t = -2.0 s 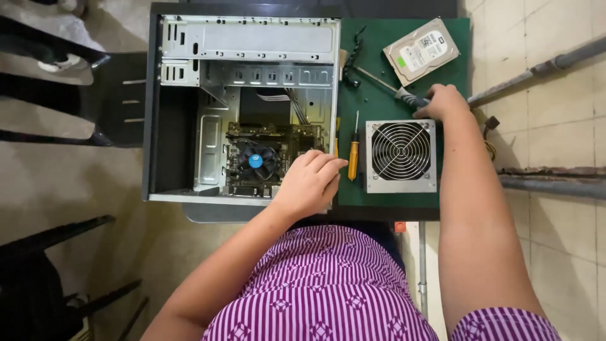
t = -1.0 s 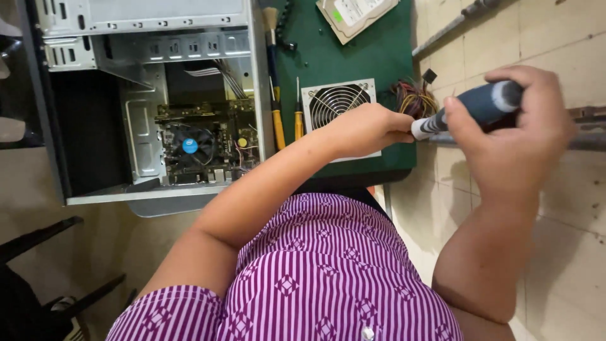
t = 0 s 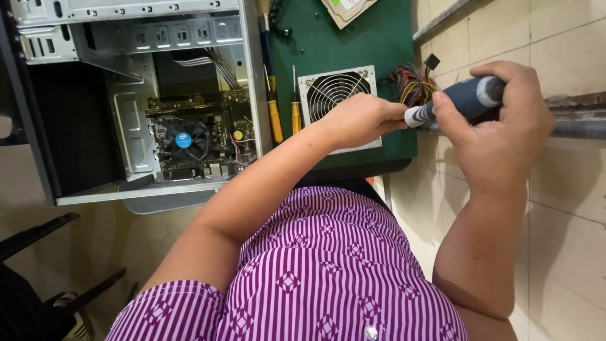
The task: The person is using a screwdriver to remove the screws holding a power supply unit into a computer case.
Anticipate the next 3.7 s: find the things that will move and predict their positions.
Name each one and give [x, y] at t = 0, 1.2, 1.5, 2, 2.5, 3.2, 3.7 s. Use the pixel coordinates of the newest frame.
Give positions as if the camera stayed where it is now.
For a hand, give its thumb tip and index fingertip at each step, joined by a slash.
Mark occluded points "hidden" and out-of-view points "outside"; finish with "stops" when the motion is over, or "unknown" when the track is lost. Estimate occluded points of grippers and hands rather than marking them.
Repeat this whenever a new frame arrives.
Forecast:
blue and grey handled screwdriver: [443, 107] [440, 108] [437, 110] [423, 114] [418, 108] [419, 111] [425, 106]
left hand: [403, 125]/[403, 122] [402, 125]/[395, 124] [401, 125]/[392, 124] [413, 140]/[408, 116] [418, 136]/[428, 119] [436, 128]/[433, 117] [432, 129]/[416, 119]
right hand: [440, 94]/[477, 73] [439, 94]/[477, 74] [428, 102]/[470, 78] [407, 131]/[454, 107] [416, 108]/[454, 111] [422, 130]/[412, 80] [429, 119]/[452, 102]

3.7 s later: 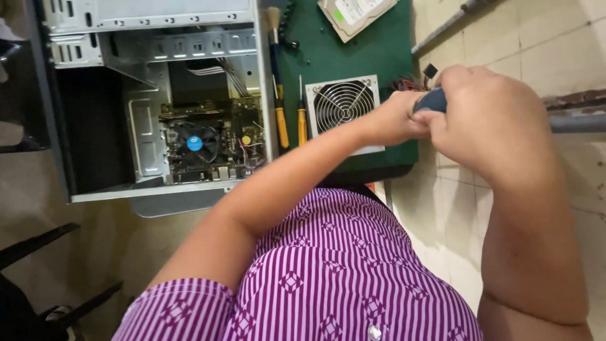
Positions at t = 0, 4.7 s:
blue and grey handled screwdriver: [428, 104] [404, 23]
left hand: [435, 129]/[419, 119] [422, 26]/[428, 22]
right hand: [432, 116]/[453, 100] [407, 36]/[424, 33]

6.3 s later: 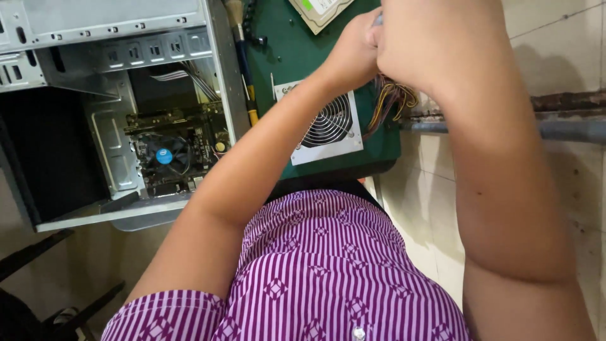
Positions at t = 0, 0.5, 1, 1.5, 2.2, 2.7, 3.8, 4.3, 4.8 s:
blue and grey handled screwdriver: [378, 23] [384, 33] [386, 31] [388, 30] [382, 44] [325, 33] [300, 42] [283, 49] [275, 50]
left hand: [393, 34]/[393, 35] [406, 50]/[387, 50] [383, 52]/[375, 51] [395, 60]/[376, 47] [396, 55]/[387, 53] [345, 57]/[326, 49] [322, 59]/[298, 64] [314, 65]/[293, 63] [313, 65]/[303, 67]
right hand: [392, 30]/[408, 46] [411, 52]/[401, 28] [398, 12]/[408, 27] [400, 36]/[419, 42] [395, 4]/[415, 26] [312, 7]/outside [284, 31]/[313, 26] [287, 61]/[275, 23] [286, 59]/[284, 36]

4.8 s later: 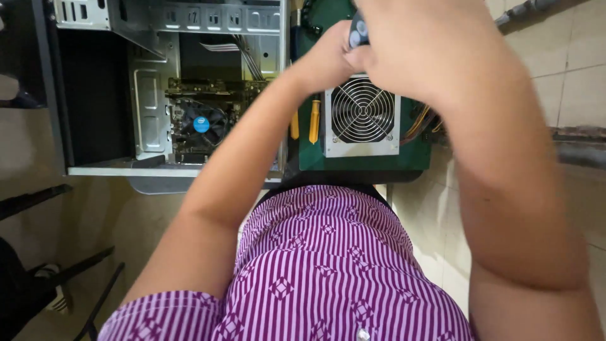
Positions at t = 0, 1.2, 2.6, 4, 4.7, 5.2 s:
blue and grey handled screwdriver: [358, 34] [370, 47] hidden hidden hidden hidden
left hand: [381, 58]/[371, 59] [395, 53]/[378, 51] [383, 47]/[360, 50] [369, 43]/[346, 49] [379, 42]/[365, 44] [380, 46]/[367, 47]
right hand: [368, 45]/[370, 22] [372, 14]/[411, 32] [368, 24]/[379, 34] [373, 44]/[375, 30] [376, 40]/[368, 31] [375, 49]/[374, 52]

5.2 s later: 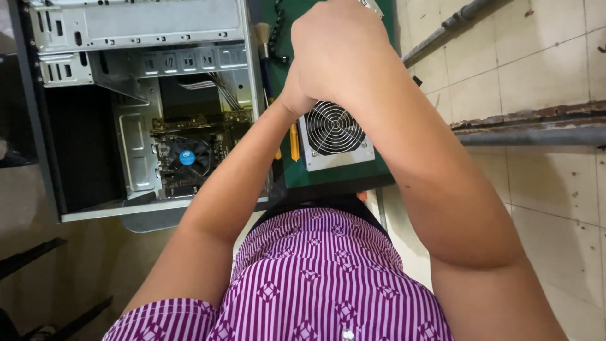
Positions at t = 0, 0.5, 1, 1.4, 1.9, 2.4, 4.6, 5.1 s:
left hand: [336, 65]/[325, 68] [342, 74]/[329, 75] [345, 78]/[333, 78] [342, 73]/[329, 72] [341, 68]/[317, 76] [346, 65]/[321, 78] [323, 73]/[312, 77] [321, 80]/[309, 80]
right hand: [328, 69]/[329, 71] [332, 57]/[337, 67] [323, 73]/[324, 65] [327, 56]/[333, 55] [335, 62]/[326, 46] [327, 41]/[346, 53] unknown

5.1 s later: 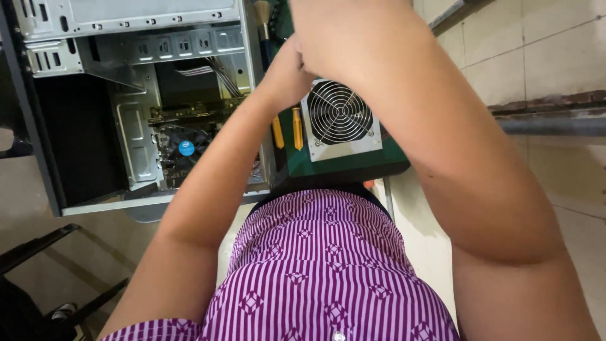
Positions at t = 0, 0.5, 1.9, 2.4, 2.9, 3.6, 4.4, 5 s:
blue and grey handled screwdriver: hidden [312, 62] [369, 54] [409, 127] [382, 156] [376, 133] [362, 134] [324, 119]
left hand: [325, 65]/[312, 65] [341, 55]/[316, 71] [288, 95]/[299, 91] [294, 104]/[310, 85] [331, 152]/[350, 137] [338, 146]/[349, 136] [335, 148]/[344, 141] [341, 138]/[331, 136]

